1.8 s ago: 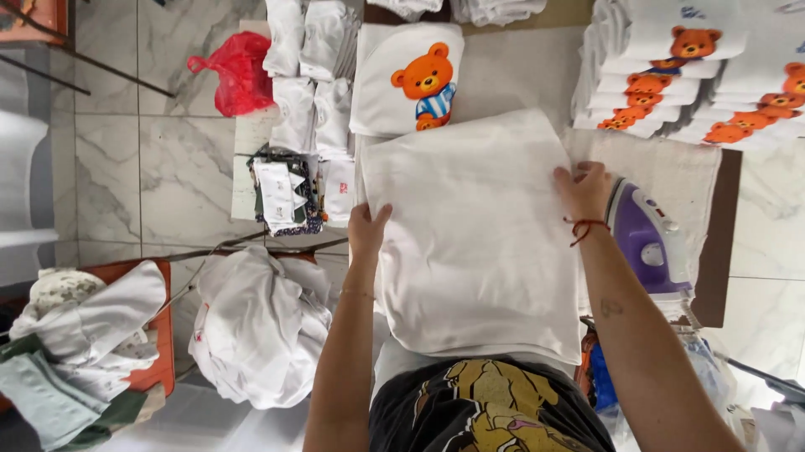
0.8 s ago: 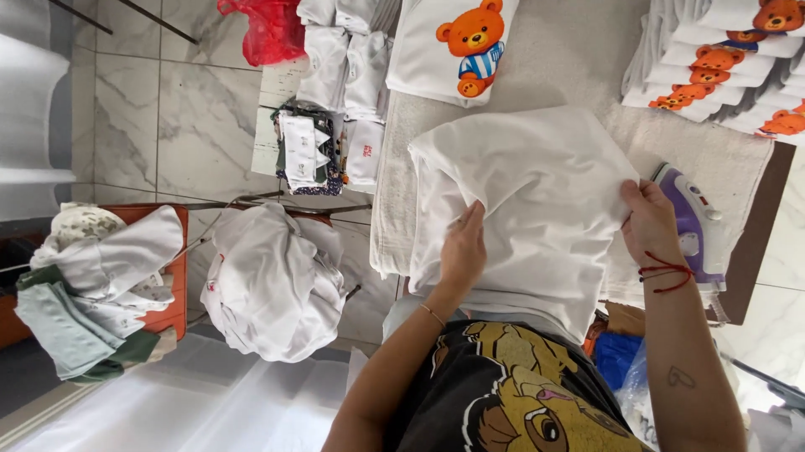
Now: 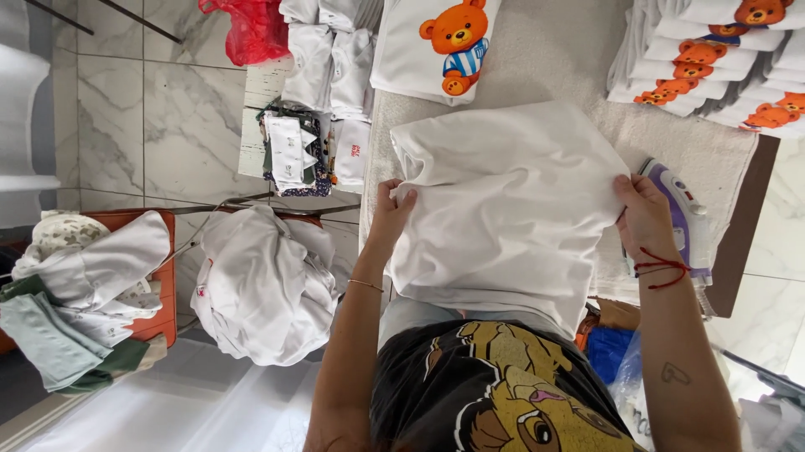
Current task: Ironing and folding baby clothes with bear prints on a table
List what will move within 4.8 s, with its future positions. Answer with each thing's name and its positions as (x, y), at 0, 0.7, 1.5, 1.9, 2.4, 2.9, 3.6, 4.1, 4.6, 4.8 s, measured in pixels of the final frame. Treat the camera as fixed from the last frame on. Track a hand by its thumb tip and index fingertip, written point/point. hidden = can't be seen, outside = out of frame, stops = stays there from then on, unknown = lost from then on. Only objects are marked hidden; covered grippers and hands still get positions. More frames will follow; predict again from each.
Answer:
white baby blanket with bear print: (503, 213) (587, 230) (600, 297) (703, 146) (482, 193) (484, 188) (485, 188) (483, 175) (481, 175) (478, 179)
left hand: (413, 191)/(406, 187) (353, 264)/(346, 202) (312, 251)/(331, 231) (313, 224)/(305, 240) (373, 294)/(380, 291) (396, 244)/(395, 246) (440, 154)/(421, 144) (449, 192)/(467, 184) (453, 214)/(459, 189) (446, 221)/(454, 199)
right hand: (619, 176)/(620, 178) outside outside outside (578, 305)/(571, 304) (548, 236)/(550, 234) (518, 188)/(520, 186) (486, 178)/(476, 168) (479, 239)/(480, 238) (475, 213)/(477, 213)

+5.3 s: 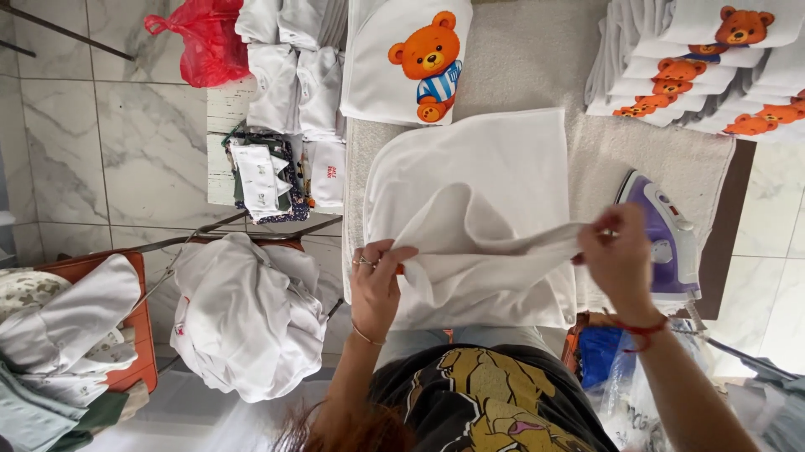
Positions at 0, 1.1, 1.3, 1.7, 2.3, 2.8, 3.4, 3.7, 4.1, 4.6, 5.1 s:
white baby blanket with bear print: (470, 229) (493, 257) (481, 224) (483, 215) (475, 213) (475, 218) (476, 215) (473, 214) (474, 213) (470, 219) (470, 219)
left hand: (389, 257)/(414, 249) (360, 282)/(371, 283) (374, 203)/(376, 194) (390, 175)/(373, 176) (389, 259)/(368, 250) (380, 315)/(367, 310) (377, 311)/(371, 311) (387, 306)/(370, 299) (382, 301)/(369, 290) (527, 234)/(516, 227) (493, 242)/(489, 235)
right hand: (579, 234)/(590, 224) (676, 291)/(678, 263) (593, 148)/(606, 145) (590, 116)/(596, 105) (558, 248)/(568, 250) (587, 287)/(588, 297) (587, 287)/(592, 290) (525, 247)/(535, 241) (556, 251)/(557, 259) (670, 273)/(690, 265) (664, 252)/(691, 232)

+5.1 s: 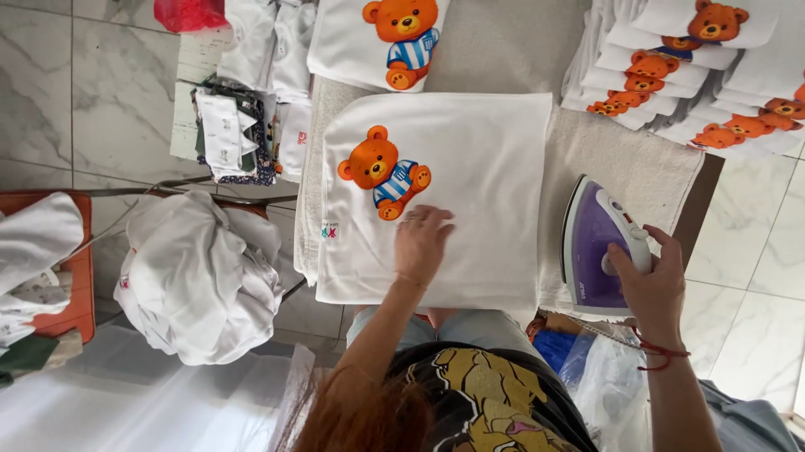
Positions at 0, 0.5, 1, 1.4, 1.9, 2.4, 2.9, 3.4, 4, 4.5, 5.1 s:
purple and white iron: (606, 247) (620, 262) (578, 249) (594, 259) (579, 253) (574, 263) (473, 165) (465, 289) (377, 278) (361, 283) (529, 183)
left hand: (448, 224)/(446, 215) (465, 207)/(460, 209) (477, 220)/(468, 216) (455, 209)/(452, 210) (477, 217)/(470, 218) (430, 210)/(429, 212) (336, 248)/(317, 248) (325, 298)/(330, 303) (313, 295)/(322, 295) (311, 295)/(321, 295) (314, 293)/(315, 293)
right hand: (612, 251)/(641, 234) (627, 274)/(661, 251) (586, 255)/(610, 223) (605, 270)/(628, 240) (586, 268)/(612, 235) (577, 276)/(606, 247) (468, 172)/(474, 143) (471, 310)/(453, 306) (370, 301)/(352, 282) (349, 302)/(341, 262) (524, 178)/(539, 153)

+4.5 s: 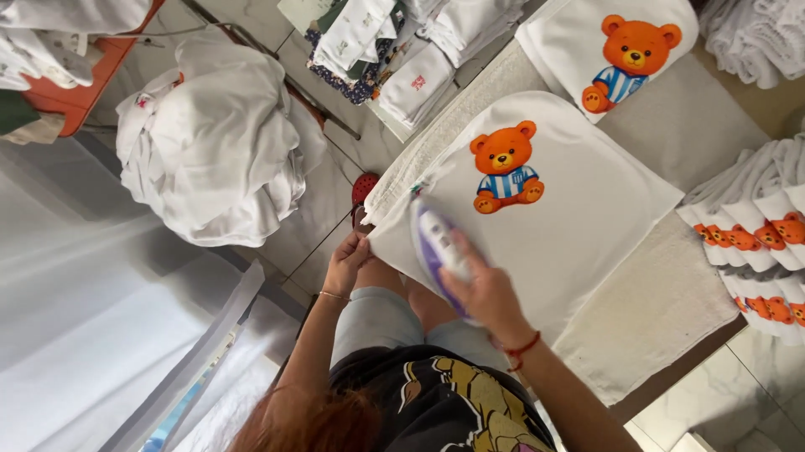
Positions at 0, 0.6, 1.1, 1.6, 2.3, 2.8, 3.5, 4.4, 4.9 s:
white baby blanket with bear print: (526, 220) (529, 218) (554, 226) (552, 220) (581, 226) (799, 353) (565, 239) (575, 240) (632, 254)
purple and white iron: (445, 257) (640, 259) (677, 332) stops
left hand: (365, 237)/(374, 242) (377, 238)/(375, 238) (488, 141)/(484, 130) (484, 150)/(476, 136) (537, 144)/(527, 140) (608, 215)/(658, 254) (454, 230)/(450, 206) (463, 213)/(451, 208) (543, 177)/(538, 161)
right hand: (444, 272)/(453, 231) (667, 257)/(682, 241) (688, 295)/(720, 282) (653, 221)/(671, 222) (696, 234)/(700, 223) outside (556, 339)/(564, 346) (572, 352)/(569, 354) (700, 347)/(699, 338)

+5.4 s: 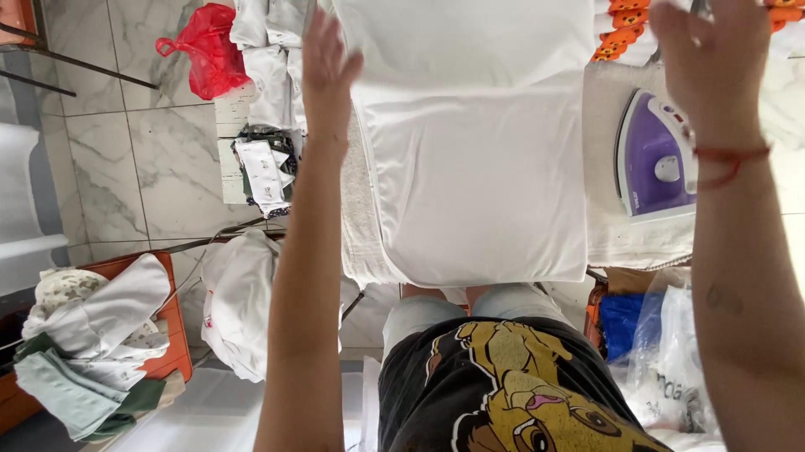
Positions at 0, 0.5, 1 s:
purple and white iron: (657, 157) (638, 178) (486, 129)
left hand: (355, 57)/(322, 29) (374, 150)/(356, 147) (358, 130)/(351, 132)

